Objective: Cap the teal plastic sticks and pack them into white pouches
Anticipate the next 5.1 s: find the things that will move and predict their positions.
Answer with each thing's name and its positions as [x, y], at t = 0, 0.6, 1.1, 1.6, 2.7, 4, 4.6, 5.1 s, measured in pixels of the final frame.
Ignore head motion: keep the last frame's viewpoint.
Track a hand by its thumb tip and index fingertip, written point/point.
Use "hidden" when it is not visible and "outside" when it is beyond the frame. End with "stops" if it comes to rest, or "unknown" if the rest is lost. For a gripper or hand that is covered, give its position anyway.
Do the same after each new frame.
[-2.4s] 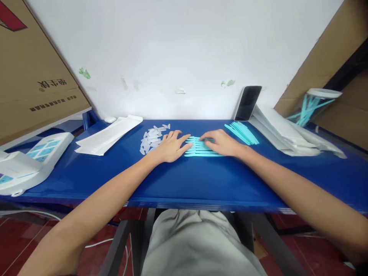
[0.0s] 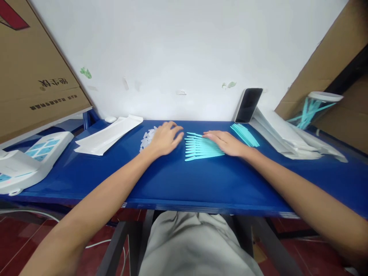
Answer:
teal plastic stick: [204, 157] [204, 157] [204, 157] [204, 157] [196, 158] [202, 161] [203, 145] [205, 146]
translucent plastic cap: hidden hidden hidden [177, 137] [181, 138] [187, 140] [187, 143] [189, 145]
left hand: [181, 133]/[181, 132] [152, 125]/[152, 125] [170, 131]/[172, 128] [179, 144]/[178, 144] [182, 141]/[182, 136] [187, 143]/[190, 138] [191, 147]/[188, 144] [192, 148]/[189, 146]
right hand: [207, 135]/[201, 139] [208, 136]/[205, 141] [207, 141]/[207, 147] [207, 147]/[205, 148] [206, 162]/[200, 160] [205, 162]/[209, 163] [209, 145]/[206, 146] [207, 148]/[207, 147]

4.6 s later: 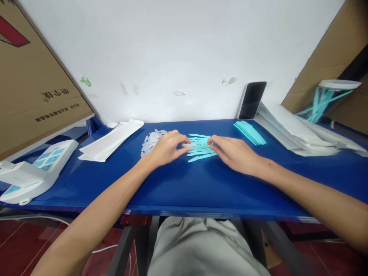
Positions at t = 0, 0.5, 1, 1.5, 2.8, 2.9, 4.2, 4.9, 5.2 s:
teal plastic stick: [205, 146] [207, 147] [206, 146] [210, 150] [205, 169] stops
translucent plastic cap: [189, 145] [191, 147] [193, 147] [199, 151] [193, 171] stops
translucent plastic cap: hidden hidden hidden hidden hidden [176, 140] [183, 137] [187, 137] [187, 134]
left hand: [193, 149]/[189, 145] [194, 150]/[190, 147] [195, 150]/[194, 148] [199, 154]/[199, 153] [174, 143]/[175, 141] [174, 144]/[177, 143] [183, 137]/[185, 141] [187, 138]/[191, 137] [184, 136]/[191, 131]
right hand: [212, 146]/[209, 147] [209, 149]/[209, 148] [210, 147]/[208, 141] [207, 153]/[209, 151] [205, 160]/[201, 159] [207, 157]/[204, 158] [208, 152]/[204, 152] [207, 154]/[203, 152] [208, 151]/[202, 151]

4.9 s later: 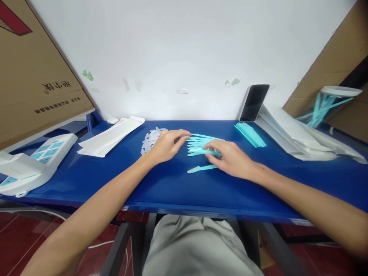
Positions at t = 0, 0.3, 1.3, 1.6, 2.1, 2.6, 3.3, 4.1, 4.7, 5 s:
teal plastic stick: [205, 153] [204, 151] [202, 146] [201, 145] [201, 146] [202, 152] [202, 164] [206, 164] stops
translucent plastic cap: [187, 136] [188, 134] [190, 141] [188, 141] [190, 141] [190, 152] [191, 166] stops
left hand: [188, 137]/[192, 137] [185, 134]/[192, 130] [190, 138]/[185, 147] [188, 136]/[184, 146] [191, 137]/[186, 147] [184, 133]/[183, 140] [168, 135]/[169, 133] [173, 139]/[173, 133] [182, 145]/[187, 144] [179, 144]/[180, 143]
right hand: [207, 154]/[203, 152] [208, 151]/[202, 150] [209, 148]/[203, 147] [210, 147]/[205, 147] [208, 148]/[202, 147] [207, 152]/[200, 152] [204, 169]/[198, 170] [209, 153]/[208, 153] [209, 153]/[206, 155] [210, 154]/[210, 156]

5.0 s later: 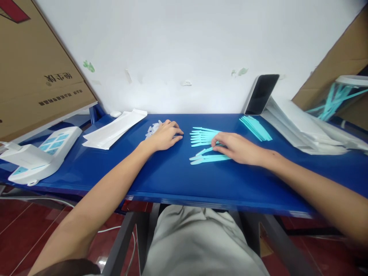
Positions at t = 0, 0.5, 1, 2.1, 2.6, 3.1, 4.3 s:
teal plastic stick: [208, 150] [208, 140] [209, 133] [209, 140] [207, 137] [207, 138] [205, 153]
translucent plastic cap: [183, 135] [180, 134] [180, 134] [182, 136] [190, 127] [195, 133] [196, 155]
left hand: [182, 137]/[183, 136] [179, 135]/[183, 133] [181, 138]/[183, 135] [180, 137]/[184, 136] [190, 126]/[193, 125] [197, 132]/[192, 131] [159, 117]/[161, 124]
right hand: [214, 147]/[214, 149] [216, 139]/[217, 141] [220, 135]/[215, 134] [216, 136]/[216, 141] [214, 137]/[214, 145] [215, 138]/[217, 146] [210, 152]/[204, 153]

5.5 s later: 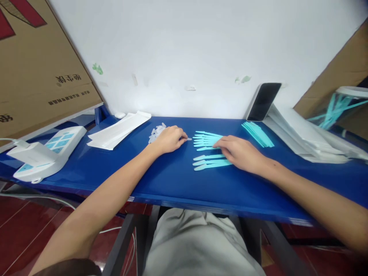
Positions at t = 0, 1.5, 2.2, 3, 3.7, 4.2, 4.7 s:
teal plastic stick: [210, 148] [211, 143] [213, 138] [211, 138] [209, 154] stops
translucent plastic cap: [189, 139] [196, 138] [199, 136] [201, 135] [198, 155] stops
translucent plastic cap: hidden hidden hidden hidden hidden [178, 135] [190, 138]
left hand: [185, 139]/[187, 140] [197, 138]/[201, 139] [198, 135]/[199, 136] [203, 138]/[205, 133] [170, 126]/[169, 128] [179, 136]/[181, 135] [186, 140]/[193, 138]
right hand: [222, 148]/[213, 149] [221, 144]/[217, 146] [222, 138]/[219, 140] [218, 142]/[213, 143] [214, 153]/[207, 153] [221, 143]/[218, 144] [222, 143]/[216, 141]

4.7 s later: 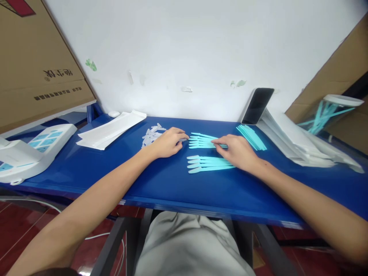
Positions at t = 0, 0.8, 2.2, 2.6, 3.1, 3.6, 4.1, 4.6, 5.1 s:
translucent plastic cap: [185, 140] [185, 141] [190, 140] [192, 140] [195, 142] [195, 152] [193, 151] [194, 150] [194, 153]
translucent plastic cap: hidden hidden hidden hidden hidden hidden [174, 140] [175, 141] [181, 143]
left hand: [181, 142]/[189, 140] [179, 142]/[182, 143] [186, 141]/[188, 141] [193, 141]/[193, 142] [203, 141]/[197, 142] [182, 134]/[181, 139] [174, 131]/[172, 135] [172, 140]/[175, 140] [180, 143]/[180, 144]
right hand: [216, 145]/[211, 143] [214, 150]/[207, 149] [215, 147]/[207, 143] [214, 148]/[212, 153] [215, 147]/[211, 149] [213, 153]/[202, 148] [210, 154]/[203, 154] [211, 152]/[208, 153] [211, 153]/[204, 155]

